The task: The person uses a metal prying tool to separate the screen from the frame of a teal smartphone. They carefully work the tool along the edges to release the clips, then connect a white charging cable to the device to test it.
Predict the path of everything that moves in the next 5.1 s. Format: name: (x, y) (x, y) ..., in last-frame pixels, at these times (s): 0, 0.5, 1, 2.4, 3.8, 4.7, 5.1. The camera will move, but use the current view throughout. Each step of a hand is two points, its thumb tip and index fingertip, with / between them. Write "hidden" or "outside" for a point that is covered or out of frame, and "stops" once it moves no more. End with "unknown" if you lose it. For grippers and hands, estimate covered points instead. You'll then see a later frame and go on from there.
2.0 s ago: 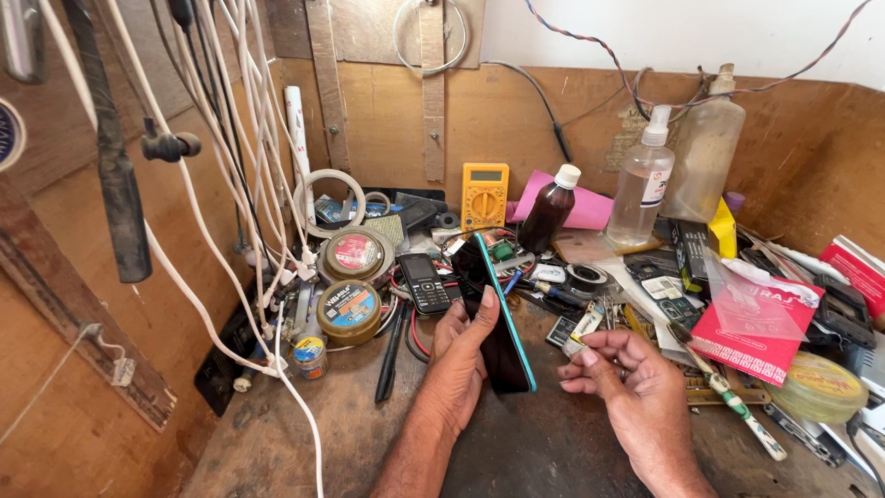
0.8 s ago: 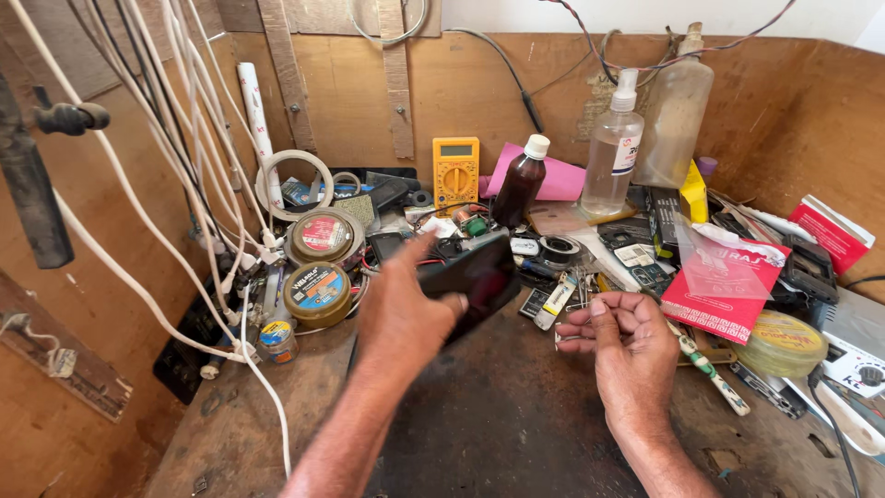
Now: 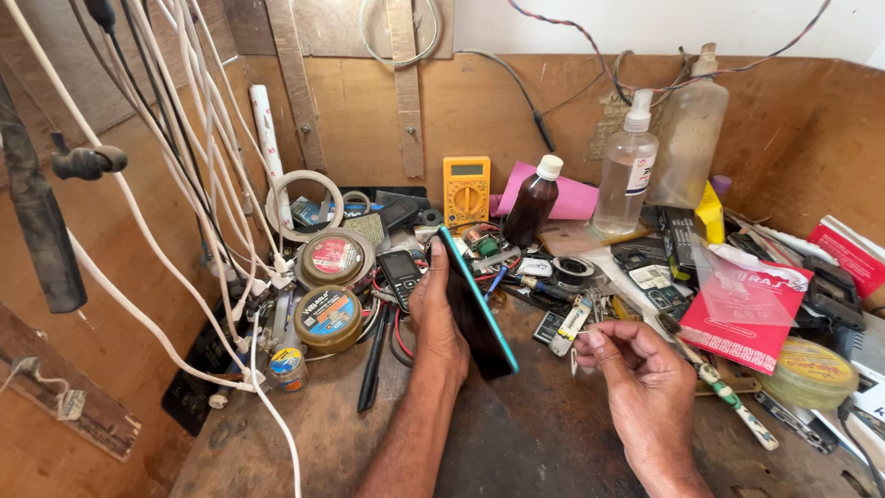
teal smartphone: (477, 304) (476, 308) (484, 314) (446, 305) (463, 309) stops
wire SIM ejector pin: (574, 358) (537, 329) hidden (547, 343) (514, 344) stops
left hand: (435, 248)/(464, 255) (485, 267)/(461, 243) (519, 293)/(440, 253) (430, 277)/(426, 260) (486, 284)/(452, 278) (495, 288)/(454, 277) (499, 291)/(452, 279)
right hand: (596, 334)/(590, 331) (558, 330)/(554, 327) (559, 335)/(560, 335) (579, 318)/(576, 319) (530, 348)/(529, 349) stops

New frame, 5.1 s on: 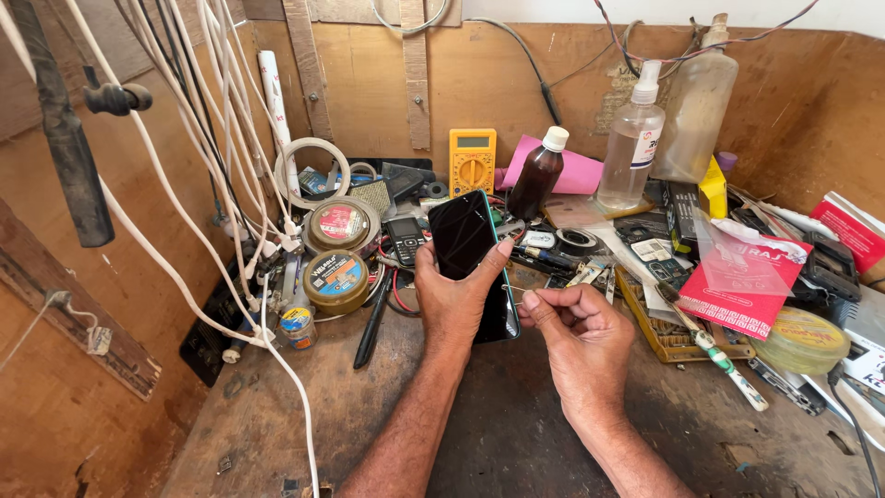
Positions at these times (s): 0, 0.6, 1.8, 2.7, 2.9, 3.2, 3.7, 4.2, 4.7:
wire SIM ejector pin: (520, 290) (572, 323) stops
black SIM tray: hidden hidden hidden (545, 342) (558, 345) (601, 368) hidden hidden hidden
red and white SIM card: hidden hidden hidden (534, 351) (534, 351) (534, 351) (564, 358) (593, 365) (614, 351)
left hand: (504, 244)/(458, 237) (500, 246)/(445, 245) (518, 269)/(454, 248) (521, 269)/(455, 249) (519, 271)/(451, 250) (520, 267)/(449, 250) (516, 266)/(443, 248) (503, 250)/(458, 247) (496, 241)/(485, 231)
right hand: (531, 298)/(532, 297) (588, 316)/(588, 315) (518, 344)/(529, 349) (561, 342)/(563, 360) (579, 344)/(579, 361) (616, 362)/(638, 386) (531, 357)/(547, 350) (592, 365)/(609, 371) (620, 335)/(627, 331)

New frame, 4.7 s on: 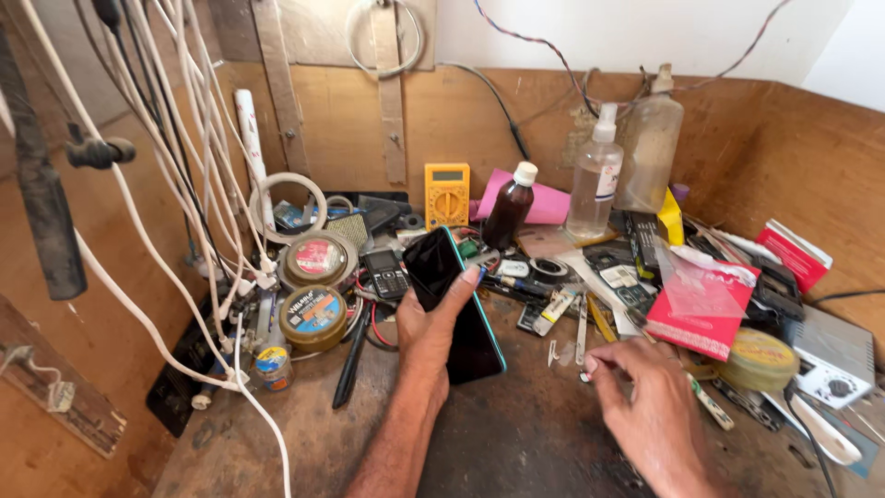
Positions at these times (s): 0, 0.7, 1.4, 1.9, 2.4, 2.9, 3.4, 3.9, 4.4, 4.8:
left hand: (471, 275)/(461, 264) (478, 278)/(458, 268) (484, 283)/(464, 273) (484, 282)/(464, 273) (489, 286)/(464, 273) (489, 286)/(464, 274) (464, 273)/(443, 260) (456, 271)/(446, 259) (437, 266)/(445, 269) (430, 265)/(438, 265)
right hand: (590, 361)/(596, 357) (509, 366)/(506, 353) (506, 361)/(504, 351) (506, 359)/(506, 351) (503, 362)/(504, 355) (503, 361)/(502, 348) (541, 333)/(527, 326) (561, 332)/(538, 314) (544, 338)/(531, 313) (539, 337)/(529, 312)

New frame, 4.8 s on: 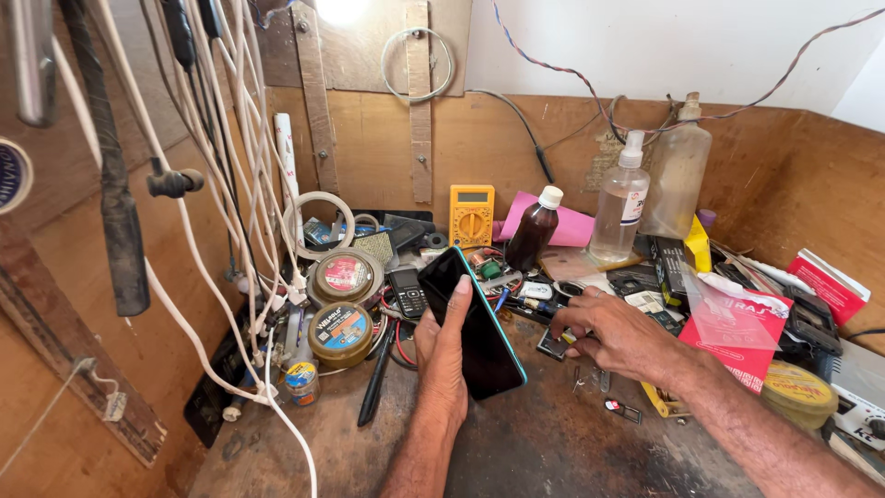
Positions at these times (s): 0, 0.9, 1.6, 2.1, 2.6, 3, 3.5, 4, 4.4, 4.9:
teal smartphone: (474, 324) (465, 317) (462, 314) stops
metal prying tool with yellow band: (571, 333) (558, 292) (537, 348) (538, 357) (541, 360) (541, 364) (531, 368) (535, 357) (540, 363) (521, 348)
left hand: (462, 286)/(468, 285) (486, 292)/(455, 280) (483, 292)/(455, 281) (482, 293)/(455, 280) (483, 292)/(454, 280) (485, 294)/(451, 276) (486, 292)/(449, 284) stops
right hand: (567, 360)/(557, 335) (577, 273)/(568, 270) (531, 350)/(525, 342) (527, 358)/(525, 345) (527, 359)/(526, 344) (523, 356)/(526, 342) (518, 355)/(520, 346) (516, 344)/(519, 336) (522, 343)/(524, 345) (506, 333)/(512, 323)

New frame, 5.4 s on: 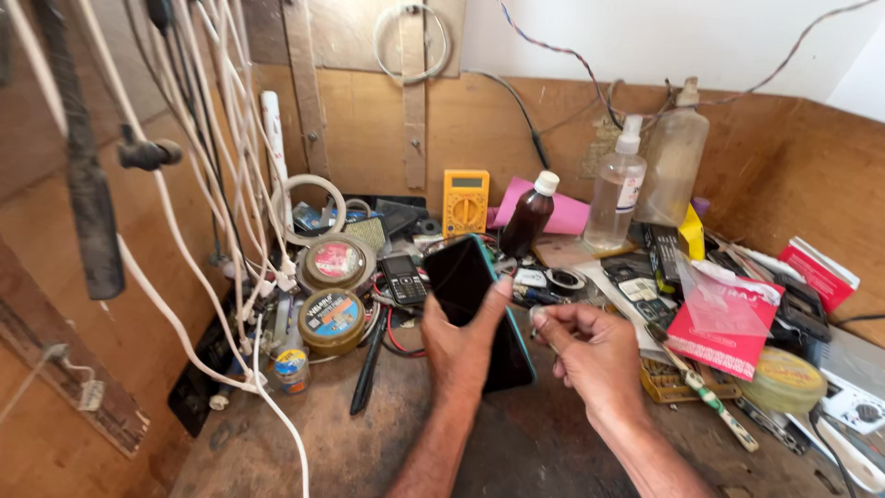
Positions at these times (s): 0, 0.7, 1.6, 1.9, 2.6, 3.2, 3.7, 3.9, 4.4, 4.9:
teal smartphone: (480, 313) (460, 314) (483, 313) (488, 311) (489, 314) (492, 318) (499, 322) (492, 320) (484, 337) (484, 342)
metal prying tool with yellow band: (542, 326) (538, 335) (546, 342) (540, 328) (543, 341) (546, 320) (561, 331) (558, 324) (551, 344) (536, 322)
left hand: (504, 283)/(476, 275) (482, 271)/(426, 253) (521, 281)/(438, 246) (524, 282)/(455, 247) (524, 283)/(466, 253) (517, 276)/(462, 248) (514, 275)/(468, 259) (479, 267)/(449, 256) (462, 265)/(448, 266) (452, 265)/(443, 271)
right hand: (538, 318)/(536, 320) (513, 326)/(522, 318) (527, 327)/(535, 323) (529, 322)/(528, 328) (526, 314)/(528, 322) (531, 317)/(538, 320) (539, 322)/(549, 316) (535, 311)/(543, 301) (522, 325)/(527, 311) (504, 317)/(511, 307)

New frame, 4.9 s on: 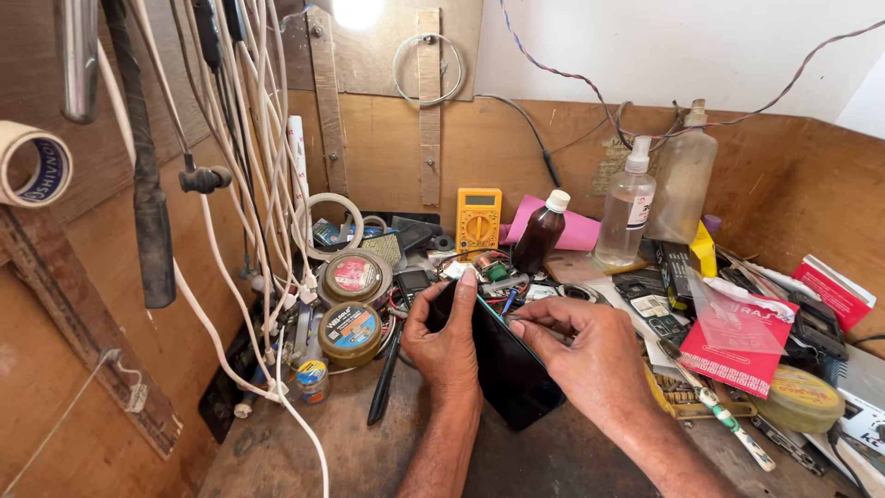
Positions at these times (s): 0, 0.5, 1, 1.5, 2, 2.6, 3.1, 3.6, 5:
teal smartphone: (498, 351) (499, 350) (492, 351) (492, 351) (495, 353) (493, 356) (496, 354) (491, 348) (493, 315)
metal prying tool with yellow band: (548, 332) (544, 326) (532, 325) (521, 316) (512, 303) (505, 299) (500, 298) (590, 359) (611, 327)
left hand: (467, 277)/(458, 282) (469, 278)/(457, 283) (463, 277)/(453, 285) (463, 278)/(452, 288) (462, 278)/(451, 289) (458, 280)/(450, 290) (460, 279)/(452, 287) (457, 276)/(445, 286) (496, 290)/(504, 315)
right hand: (517, 327)/(523, 318) (512, 322)/(521, 318) (506, 320)/(511, 312) (503, 312)/(500, 307) (498, 310)/(501, 305) (492, 306)/(500, 307) (495, 307)/(502, 300) (582, 328)/(586, 322) (564, 324)/(580, 290)

